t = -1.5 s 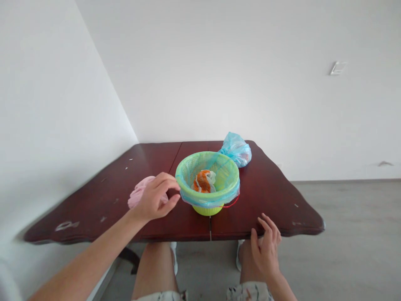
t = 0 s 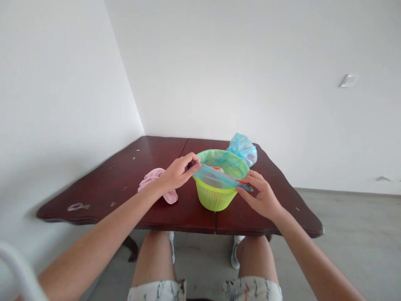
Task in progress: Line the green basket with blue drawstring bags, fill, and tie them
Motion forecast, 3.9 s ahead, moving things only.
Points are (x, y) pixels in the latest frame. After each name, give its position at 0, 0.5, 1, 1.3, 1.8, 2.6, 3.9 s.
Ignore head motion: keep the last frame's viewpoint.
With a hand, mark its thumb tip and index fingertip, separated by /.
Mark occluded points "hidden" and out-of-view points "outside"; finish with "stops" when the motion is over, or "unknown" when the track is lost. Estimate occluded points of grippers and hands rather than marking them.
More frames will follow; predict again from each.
blue drawstring bag: (221, 172) (219, 174) (220, 167) (223, 167) (222, 163) (225, 186) (220, 186)
left hand: (201, 165)/(198, 167) (192, 171)/(181, 170) (191, 145)/(191, 150) (182, 147)/(194, 143) (187, 142)/(197, 141) (182, 196)/(193, 194) (169, 148)/(168, 155)
right hand: (239, 185)/(240, 187) (248, 176)/(252, 181) (248, 158)/(252, 162) (256, 155)/(257, 159) (247, 144)/(246, 152) (284, 218)/(275, 216) (280, 251)/(281, 259)

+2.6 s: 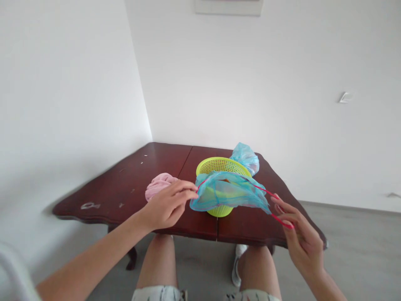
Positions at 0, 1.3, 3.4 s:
blue drawstring bag: (228, 191) (226, 193) (241, 183)
left hand: (189, 198)/(199, 196) (180, 154)/(177, 161) (261, 153)/(247, 162)
right hand: (283, 222)/(274, 221) (278, 253)/(279, 260) (256, 154)/(241, 155)

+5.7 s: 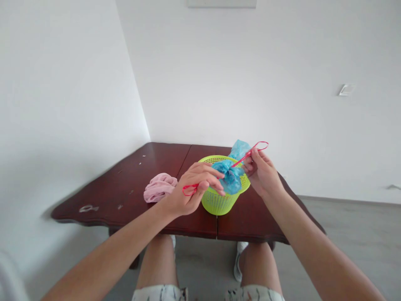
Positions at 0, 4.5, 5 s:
blue drawstring bag: (228, 177) (197, 161) (197, 161)
pink cloth: (160, 187) hidden (213, 173)
left hand: (209, 182)/(225, 192) (210, 240)/(207, 204) (216, 194)/(202, 177)

